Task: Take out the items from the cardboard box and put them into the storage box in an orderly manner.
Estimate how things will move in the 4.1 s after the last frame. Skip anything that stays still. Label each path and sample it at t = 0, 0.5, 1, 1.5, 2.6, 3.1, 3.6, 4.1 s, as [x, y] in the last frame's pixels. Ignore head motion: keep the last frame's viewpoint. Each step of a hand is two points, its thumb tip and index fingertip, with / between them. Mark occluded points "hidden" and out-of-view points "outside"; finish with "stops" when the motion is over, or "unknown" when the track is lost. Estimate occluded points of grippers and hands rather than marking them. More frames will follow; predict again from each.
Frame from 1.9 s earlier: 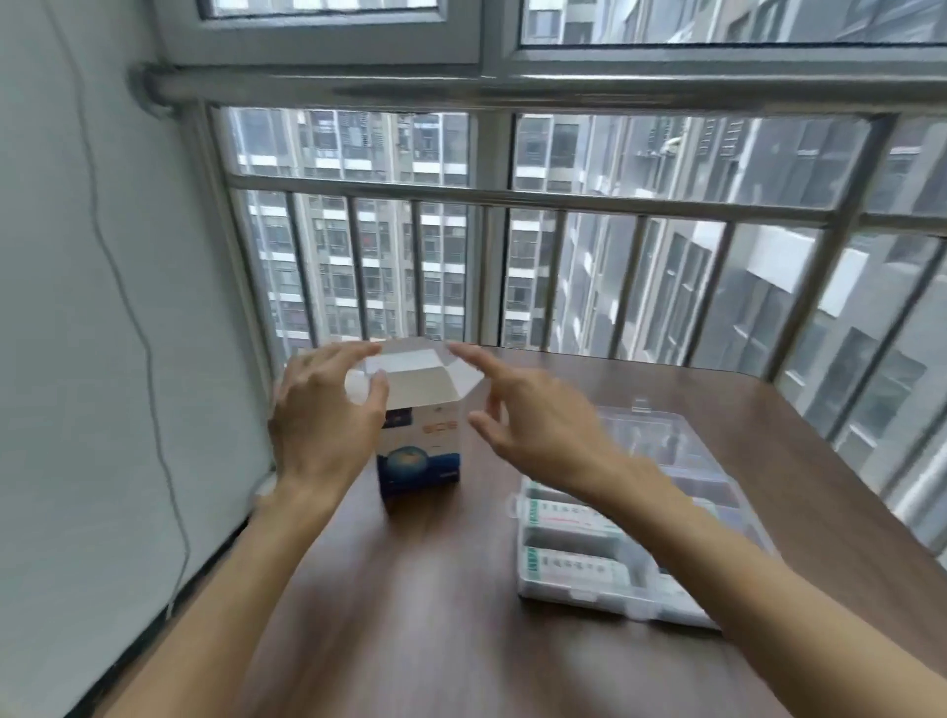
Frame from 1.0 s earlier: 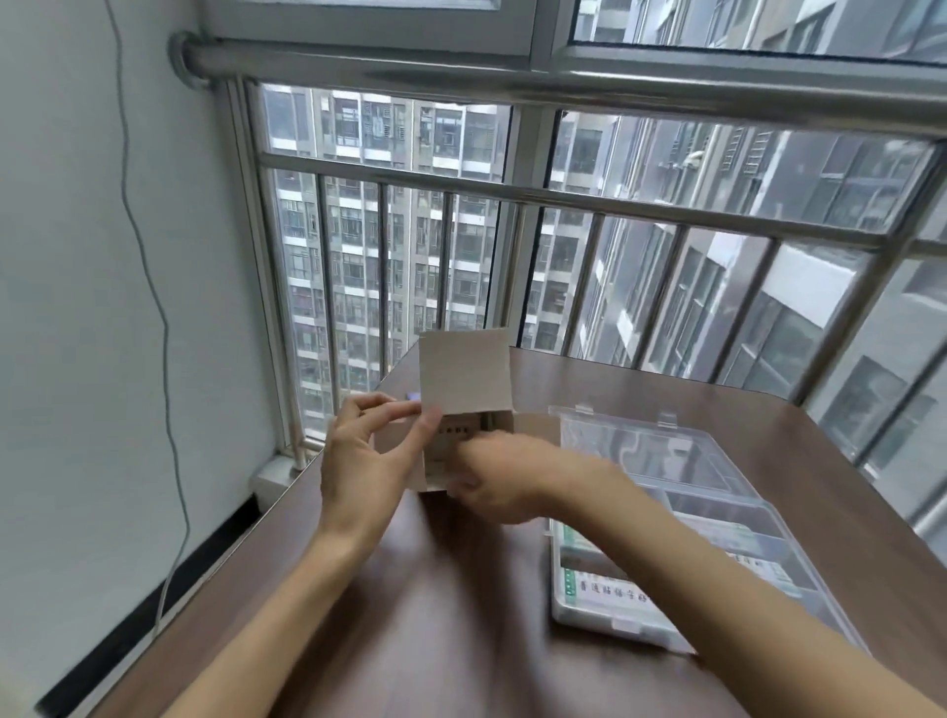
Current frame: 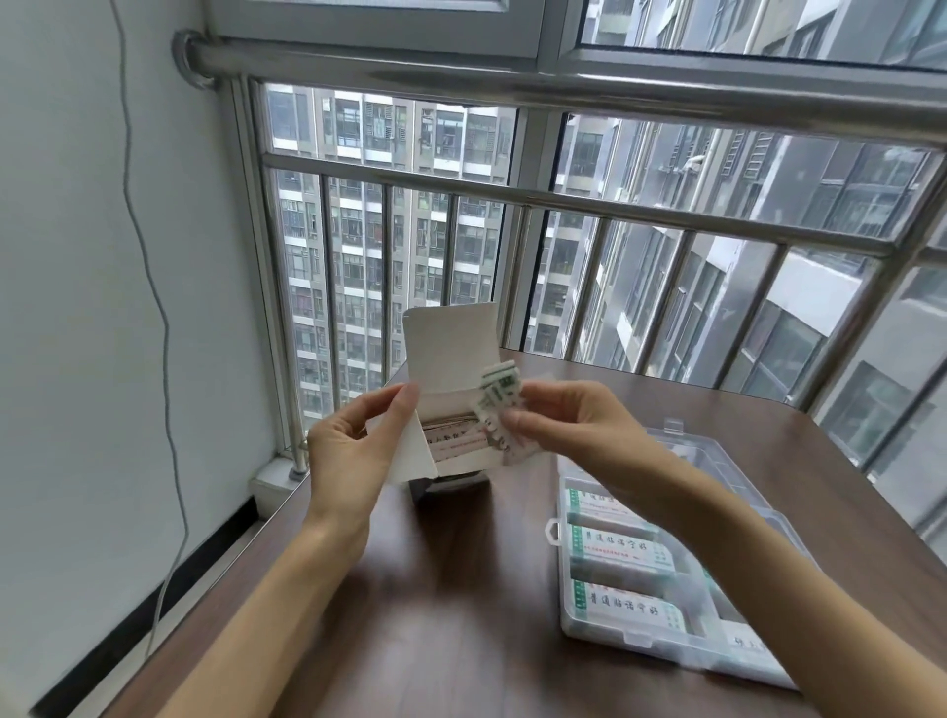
bunch of green and white wrapped bandages: [500, 410] [600, 468] [666, 486] [678, 512] [677, 529] [706, 506] [795, 598] [780, 623]
left hand: [411, 387]/[410, 384] [402, 368]/[410, 387] [687, 457]/[651, 441] [641, 466]/[657, 490] [667, 518]/[676, 516] [681, 482]/[692, 477] [763, 575]/[767, 559] [771, 593]/[759, 572]
right hand: [502, 425]/[481, 399] [581, 453]/[565, 428] [668, 468]/[662, 452] [687, 522]/[679, 501] [693, 518]/[670, 521] [713, 506]/[712, 505] [810, 604]/[792, 589] [808, 620]/[786, 618]

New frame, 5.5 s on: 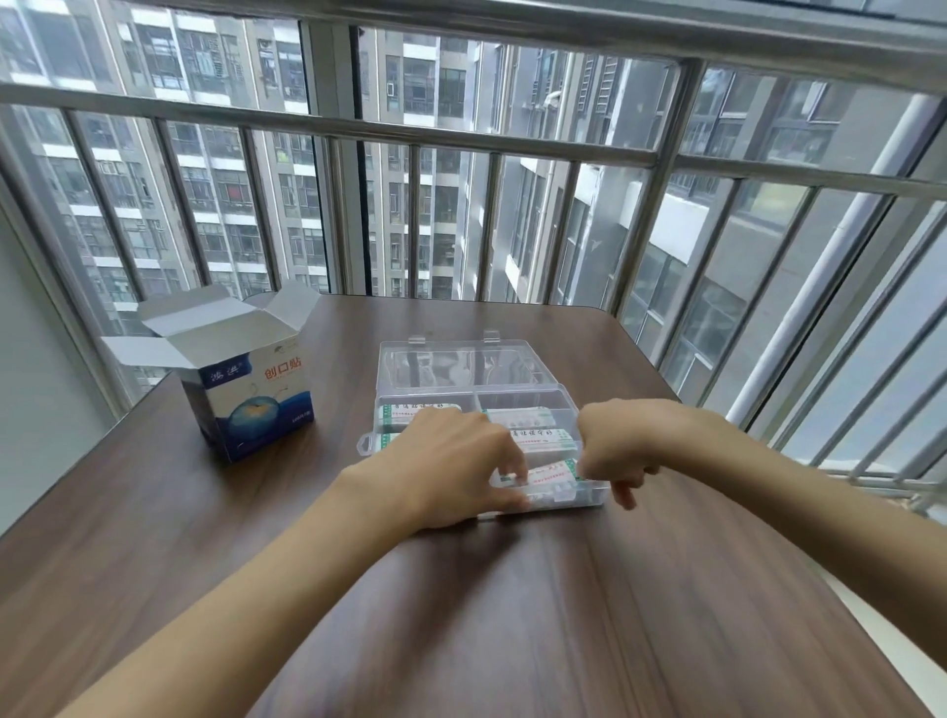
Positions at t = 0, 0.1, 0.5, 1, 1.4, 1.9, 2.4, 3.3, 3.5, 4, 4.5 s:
blue and white cardboard bandage box: [246, 385] [246, 385] [246, 385] [246, 385] [246, 385] [244, 381] [256, 392] [266, 404] stops
bunch of green and white wrapped bandages: hidden hidden hidden hidden hidden hidden hidden [339, 348] [379, 375] [428, 401] [434, 411]
left hand: [539, 493]/[537, 465] [536, 494]/[536, 458] [538, 496]/[530, 471] [523, 457]/[514, 442] [205, 341]/[197, 333] [162, 361]/[163, 324] [226, 356]/[218, 355] [179, 350]/[161, 327] [127, 324]/[116, 324] [426, 387]/[441, 411] [413, 413]/[437, 428]
right hand: [603, 458]/[613, 477] [586, 467]/[608, 484] [554, 461]/[551, 457] [550, 440]/[551, 435] [324, 369]/[298, 290] [287, 405]/[276, 407] [304, 398]/[269, 388] [339, 369]/[344, 344] [374, 394]/[377, 380] [439, 402]/[428, 423] [445, 409]/[443, 401]

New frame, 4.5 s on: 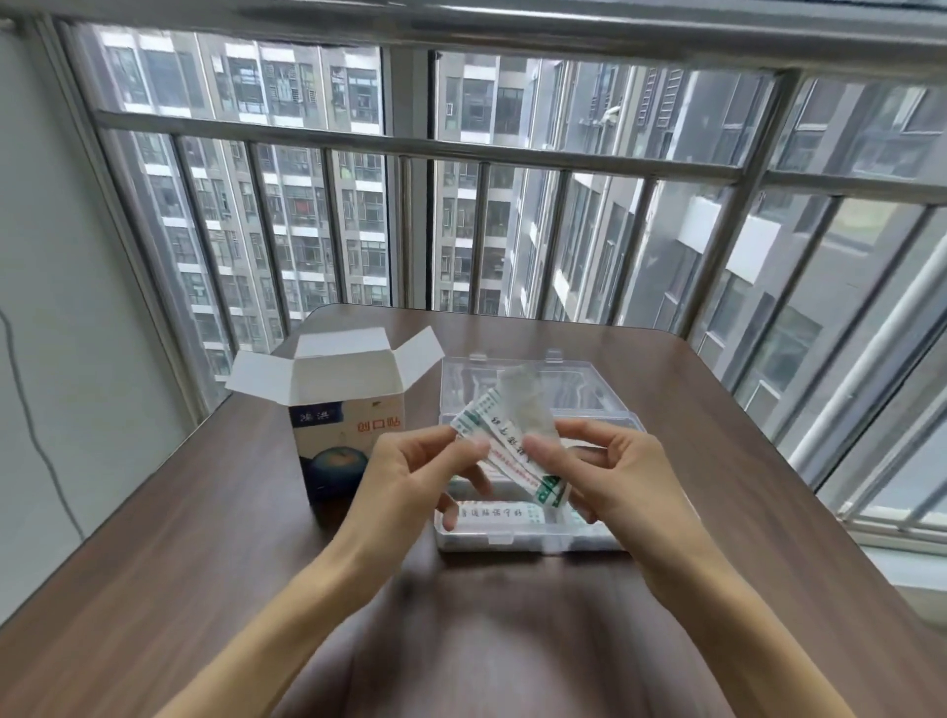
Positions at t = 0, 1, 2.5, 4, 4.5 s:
bunch of green and white wrapped bandages: [512, 440] [482, 435] [508, 517] [487, 513] [490, 518]
left hand: [492, 441]/[516, 459] [475, 419]/[495, 410] [458, 488]/[474, 470] [508, 537]/[494, 500] [498, 531]/[482, 492]
right hand: [523, 437]/[518, 428] [520, 442]/[472, 422] [503, 486]/[486, 477] [503, 508]/[487, 501] [508, 508]/[502, 504]

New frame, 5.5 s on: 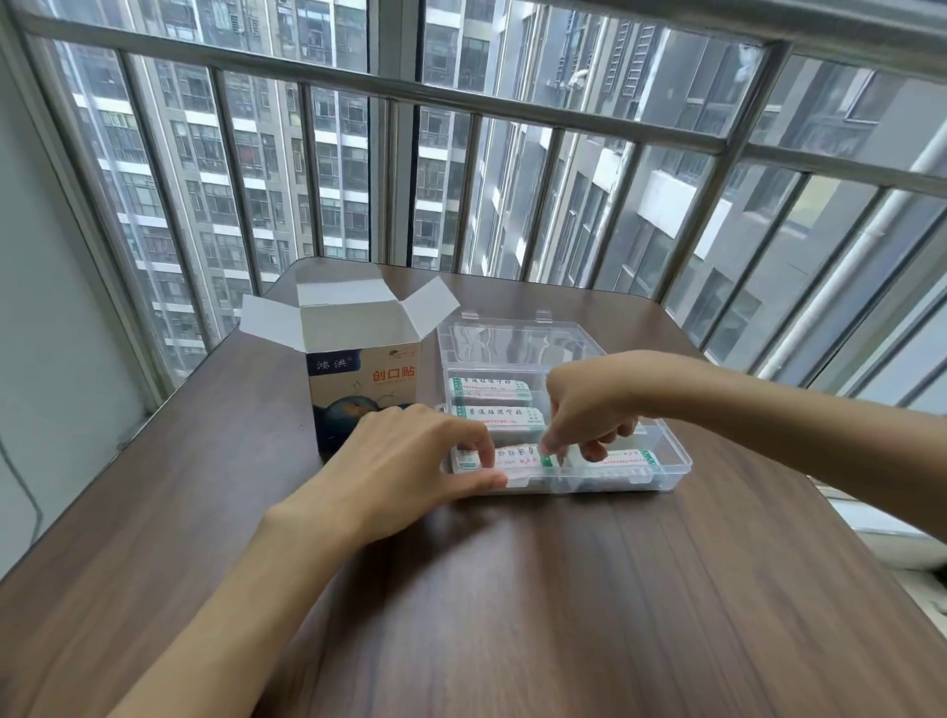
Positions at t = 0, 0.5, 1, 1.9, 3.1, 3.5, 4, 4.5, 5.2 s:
blue and white cardboard bandage box: [363, 375] [363, 375] [363, 375] [363, 375] [338, 355] [339, 362] [334, 354] [325, 380] [323, 384]
bunch of green and white wrapped bandages: hidden hidden hidden hidden hidden hidden hidden [335, 305] [514, 352]
left hand: [518, 469]/[496, 451] [517, 471]/[507, 435] [515, 471]/[485, 450] [520, 467]/[508, 425] [296, 325]/[275, 293] [306, 323]/[292, 297] [305, 316]/[291, 303] [272, 295]/[260, 282] [512, 325]/[516, 327]
right hand: [539, 449]/[568, 464] [539, 455]/[576, 466] [521, 454]/[517, 447] [566, 450]/[588, 470] [367, 371]/[363, 375] [371, 372]/[360, 364] [351, 372]/[333, 343] [338, 304]/[332, 306] [516, 353]/[502, 356]

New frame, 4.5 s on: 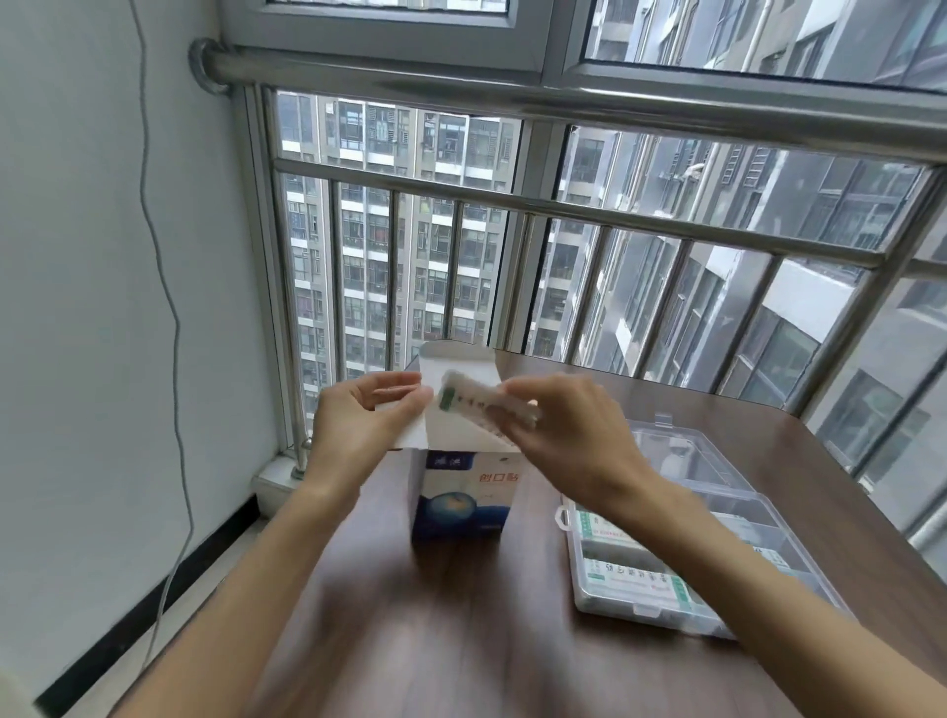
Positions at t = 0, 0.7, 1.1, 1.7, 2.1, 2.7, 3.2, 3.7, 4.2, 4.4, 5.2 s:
blue and white cardboard bandage box: [462, 466] [484, 479] stops
bunch of green and white wrapped bandages: [485, 404] [655, 472] [683, 496] [672, 498] [651, 491] [674, 492] [652, 485] [781, 550] [780, 602] [766, 608] [771, 602]
left hand: [431, 388]/[424, 376] [653, 446]/[656, 448] [663, 473]/[677, 474] [629, 471]/[654, 474] [646, 479]/[664, 483] [649, 482]/[667, 481] [638, 460]/[659, 469] [750, 535]/[760, 495] [783, 602]/[762, 576] [773, 622]/[752, 565] [764, 625]/[744, 584]
right hand: [489, 404]/[482, 404] [655, 474]/[637, 473] [695, 488]/[676, 483] [719, 486]/[719, 483] [687, 529]/[666, 526] [676, 490]/[676, 483] [686, 497]/[648, 477] [798, 558]/[773, 537] [785, 597]/[781, 584] [777, 601]/[782, 601] [814, 607]/[867, 628]

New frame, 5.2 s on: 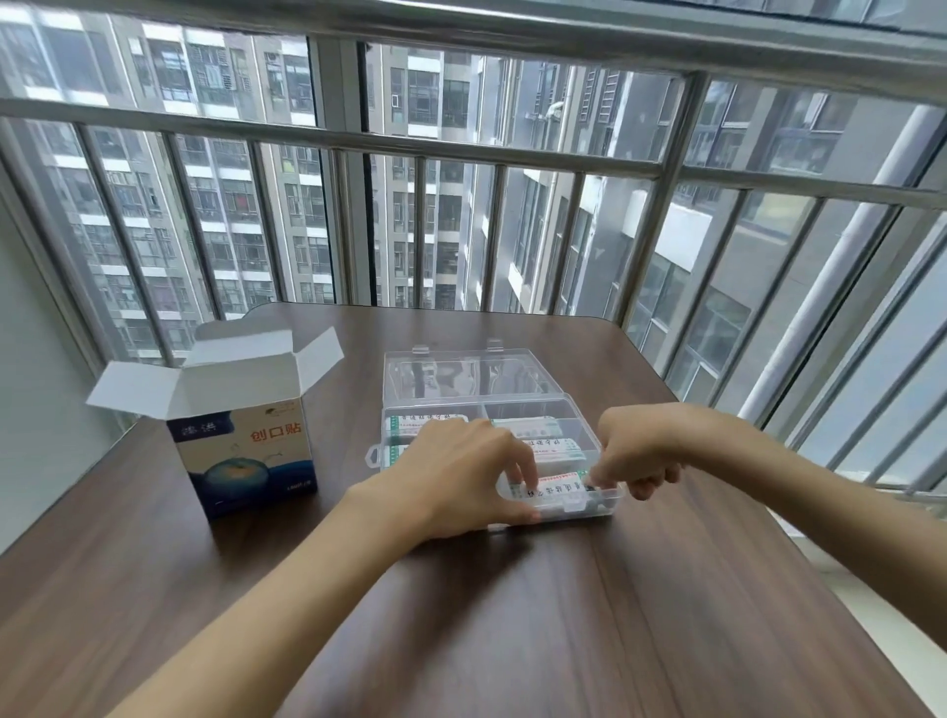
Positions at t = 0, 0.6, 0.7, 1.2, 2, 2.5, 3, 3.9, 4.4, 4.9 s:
blue and white cardboard bandage box: [243, 437] [243, 437] [243, 437] [243, 437] [256, 404] [261, 409] [254, 408] [249, 390] stops
bunch of green and white wrapped bandages: [555, 486] [552, 481] [552, 483] [527, 482] stops
bunch of green and white wrapped bandages: hidden hidden hidden hidden hidden hidden [279, 424] [335, 350] [466, 386] [484, 385]
left hand: [547, 507]/[538, 476] [552, 494]/[531, 468] [552, 491]/[531, 464] [381, 368]/[360, 378] [196, 399]/[200, 360] [220, 426]/[229, 370] [218, 444]/[233, 371] [251, 299]/[265, 301] [462, 380]/[475, 379] [463, 381]/[480, 383]
right hand: [594, 480]/[624, 486] [559, 460]/[560, 451] [558, 469]/[559, 463] [482, 374]/[479, 371] [306, 440]/[301, 442] [298, 430]/[287, 408] [273, 425]/[271, 409] [341, 367]/[322, 351] [484, 375]/[462, 398] [503, 377]/[488, 387]

